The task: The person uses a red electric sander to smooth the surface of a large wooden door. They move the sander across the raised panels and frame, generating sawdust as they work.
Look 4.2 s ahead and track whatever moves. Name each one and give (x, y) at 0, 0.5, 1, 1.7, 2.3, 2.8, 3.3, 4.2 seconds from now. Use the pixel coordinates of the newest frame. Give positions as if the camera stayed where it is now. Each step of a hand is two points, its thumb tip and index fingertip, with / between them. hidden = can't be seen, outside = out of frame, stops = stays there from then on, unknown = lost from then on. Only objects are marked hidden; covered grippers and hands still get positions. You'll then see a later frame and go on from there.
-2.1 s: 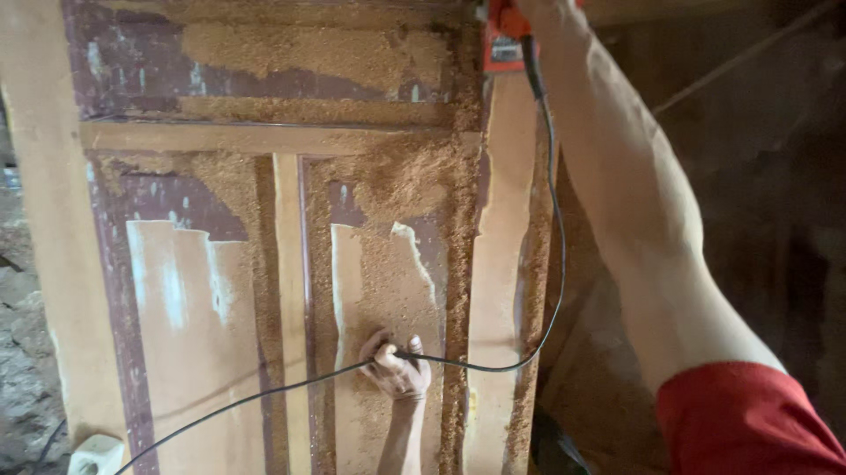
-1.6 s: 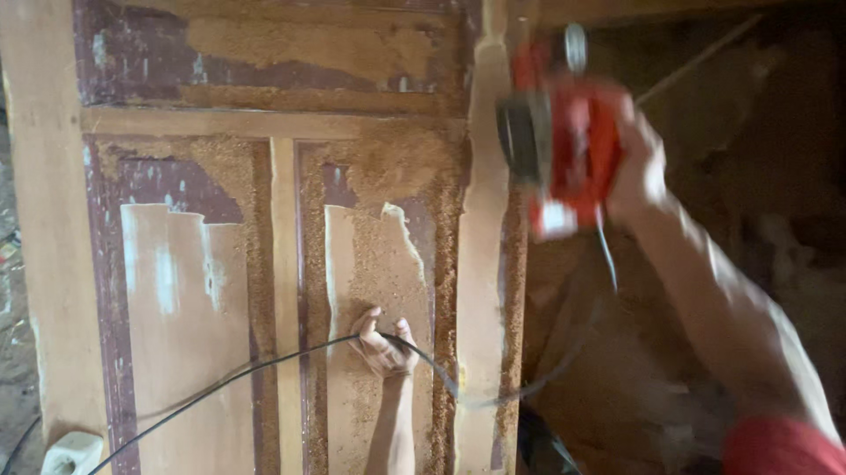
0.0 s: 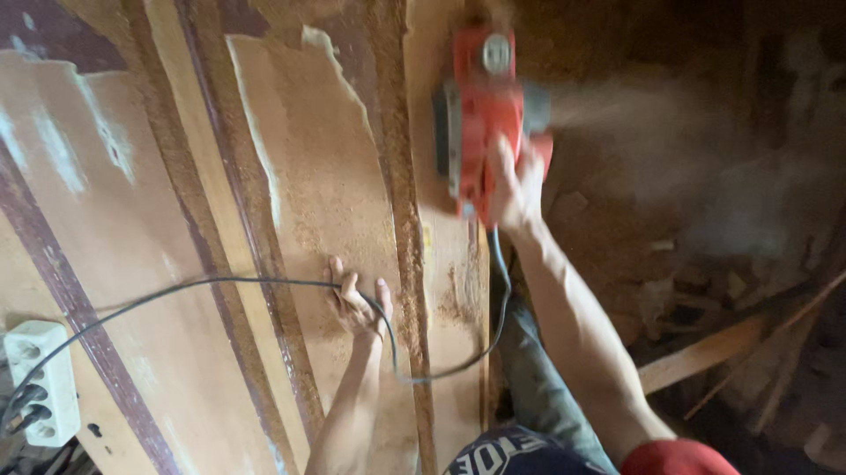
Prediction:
red electric planer (sander): (489, 125) (490, 204) (491, 262) (485, 20) outside hidden hidden (548, 365)
black power cord: (346, 286) (345, 291) (340, 288) (346, 289) (349, 290) (341, 290) (340, 287) (368, 319)
left hand: (377, 278)/(355, 274) (378, 280)/(353, 273) (376, 278)/(352, 273) (381, 278)/(358, 275) (379, 278)/(356, 273) (380, 277)/(355, 269) (381, 278)/(351, 269) (406, 328)/(380, 320)

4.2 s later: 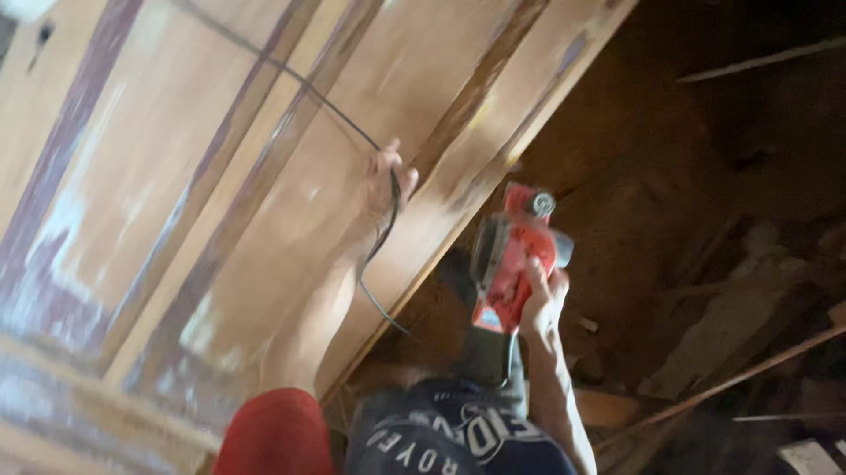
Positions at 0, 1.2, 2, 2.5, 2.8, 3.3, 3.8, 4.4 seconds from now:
red electric planer (sander): (517, 259) (287, 392) (291, 381) (286, 425) outside outside outside outside
black power cord: (383, 153) (159, 363) (150, 372) (171, 413) (179, 415) (154, 444) (169, 447) (165, 433)
left hand: (403, 187)/(390, 163) (190, 395)/(175, 386) (178, 404)/(162, 394) (184, 399)/(172, 388) (185, 400)/(179, 391) (166, 443)/(168, 425) (182, 444)/(179, 423) (184, 440)/(176, 426)
right hand: (533, 262)/(522, 270) (272, 359)/(278, 359) (287, 368)/(293, 353) (301, 431)/(300, 418) outside/(290, 470) outside outside outside

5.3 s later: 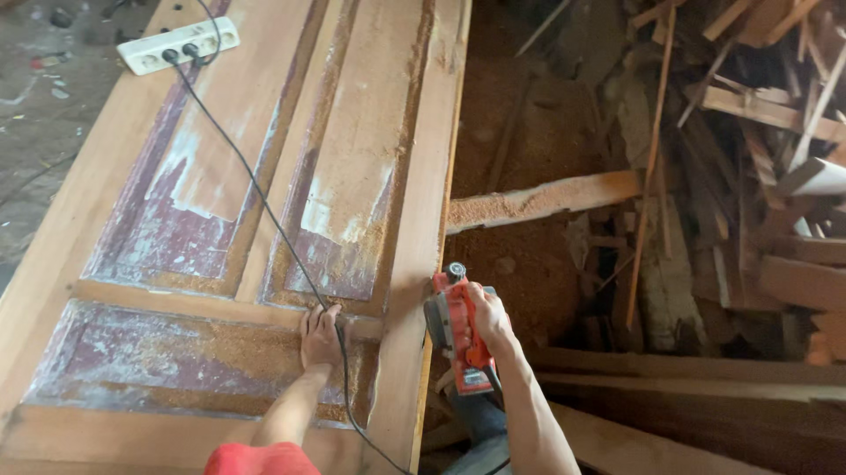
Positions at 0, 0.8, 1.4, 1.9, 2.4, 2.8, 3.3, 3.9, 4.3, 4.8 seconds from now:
red electric planer (sander): (461, 325) (460, 329) (458, 433) outside outside outside outside outside (374, 453) (386, 421)
black power cord: (311, 284) (312, 294) (327, 324) (286, 379) (274, 387) (278, 380) (281, 379) (282, 381) (283, 382) (282, 397)
left hand: (349, 324)/(335, 305) (345, 322)/(332, 309) (338, 320)/(326, 301) (301, 352)/(297, 347) (290, 371)/(279, 346) (294, 371)/(280, 347) (296, 373)/(281, 348) (298, 372)/(284, 359) (299, 373)/(284, 359) (302, 375)/(283, 351)
right hand: (470, 286)/(452, 295) (477, 306)/(458, 311) (452, 454)/(452, 448) outside outside outside outside outside (374, 464)/(382, 468) (382, 424)/(398, 419)

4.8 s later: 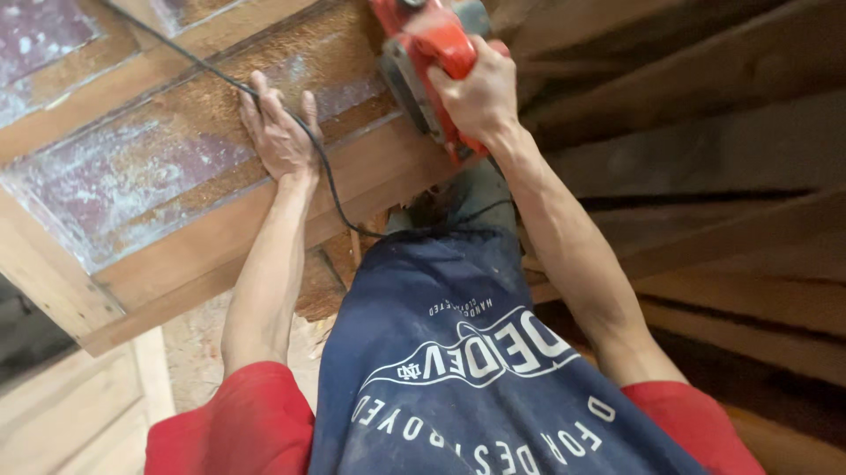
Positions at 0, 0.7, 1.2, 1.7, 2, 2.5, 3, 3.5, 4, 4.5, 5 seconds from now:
red electric planer (sander): (436, 63) (421, 4) outside outside outside outside outside outside outside outside outside
black power cord: (307, 132) (277, 96) (243, 47) (244, 49) (255, 55) (266, 65) (254, 57) outside outside outside outside
left hand: (308, 95)/(260, 78) (297, 84)/(244, 57) (298, 59)/(267, 52) (298, 60)/(269, 54) (298, 57)/(267, 52) (300, 56)/(269, 52) (300, 56)/(268, 54) outside outside outside outside
right hand: (434, 68)/(452, 51) (412, 15)/outside outside outside outside outside outside outside outside outside outside

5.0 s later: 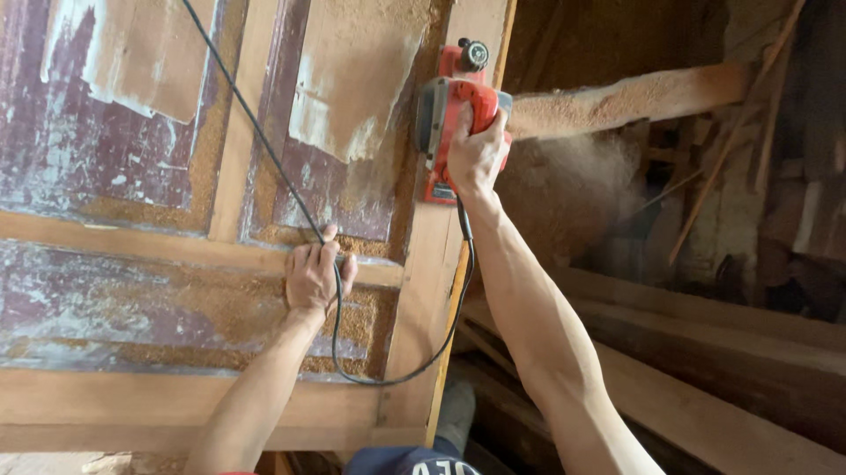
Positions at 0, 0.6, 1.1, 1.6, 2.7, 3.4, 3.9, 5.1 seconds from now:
red electric planer (sander): (463, 121) (468, 103) (471, 78) (475, 35) outside outside outside outside
black power cord: (324, 245) (329, 247) (330, 244) (326, 242) (399, 112) (401, 109) (400, 107) outside
left hand: (350, 256)/(335, 246) (351, 255)/(337, 248) (359, 254)/(341, 244) (363, 252)/(344, 241) (442, 128)/(416, 114) (439, 118)/(416, 109) (440, 115)/(418, 106) outside
right hand: (464, 105)/(485, 106) (468, 89)/(491, 89) (474, 54)/(493, 57) (477, 12)/(499, 19) outside outside outside outside

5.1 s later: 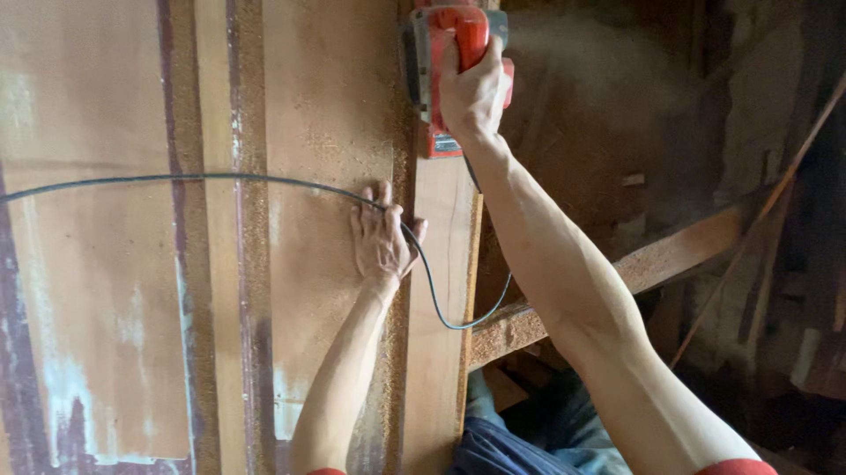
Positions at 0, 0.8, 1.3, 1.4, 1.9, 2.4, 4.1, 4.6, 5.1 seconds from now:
red electric planer (sander): (456, 69) (448, 44) (451, 10) (453, 4) outside outside outside outside outside
black power cord: (377, 205) (356, 199) (357, 205) (357, 205) (357, 203) (361, 208) (367, 209) outside outside
left hand: (424, 222)/(399, 211) (417, 218)/(395, 210) (404, 211)/(388, 209) (401, 211)/(387, 208) (407, 206)/(386, 199) (417, 213)/(385, 197) (408, 214)/(386, 194) outside outside
right hand: (450, 45)/(469, 50) (448, 7)/(475, 5) outside outside outside outside outside outside outside

